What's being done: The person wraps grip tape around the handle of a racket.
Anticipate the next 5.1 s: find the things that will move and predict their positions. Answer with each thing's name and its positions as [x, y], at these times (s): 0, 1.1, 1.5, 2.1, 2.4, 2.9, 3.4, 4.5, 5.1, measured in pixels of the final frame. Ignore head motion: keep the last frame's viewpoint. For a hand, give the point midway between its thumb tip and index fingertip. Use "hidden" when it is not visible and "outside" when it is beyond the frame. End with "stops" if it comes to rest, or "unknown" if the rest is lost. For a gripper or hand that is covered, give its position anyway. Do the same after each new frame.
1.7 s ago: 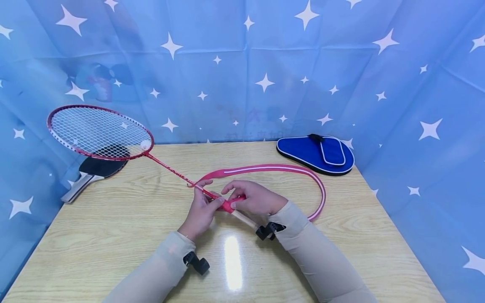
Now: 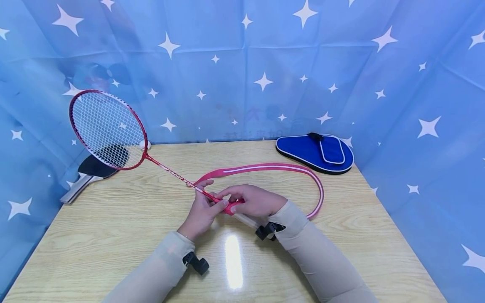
right hand: [227, 205] [232, 202] [234, 197] [231, 204] stops

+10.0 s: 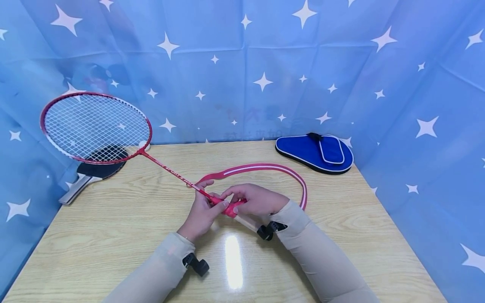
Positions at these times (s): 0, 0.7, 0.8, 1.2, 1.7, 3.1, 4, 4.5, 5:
pink grip tape with white stripe: [287, 169] [285, 169] [285, 169] [284, 169] [283, 169] [280, 169] [278, 170] stops

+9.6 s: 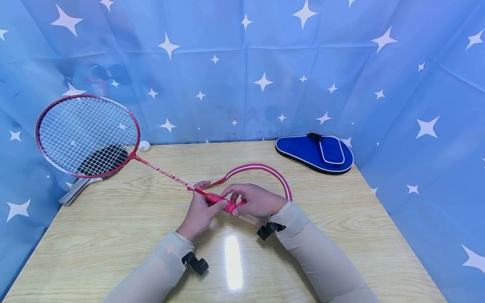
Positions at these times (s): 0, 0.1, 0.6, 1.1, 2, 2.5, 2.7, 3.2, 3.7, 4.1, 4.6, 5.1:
red badminton racket: [133, 155] [133, 155] [134, 152] [133, 151] [135, 147] [139, 146] [136, 147] [135, 148] [131, 150] [132, 151] [130, 151] [135, 149]
pink grip tape with white stripe: [269, 168] [269, 169] [267, 169] [266, 169] [264, 169] [262, 169] [262, 169] [261, 169] [260, 169] stops

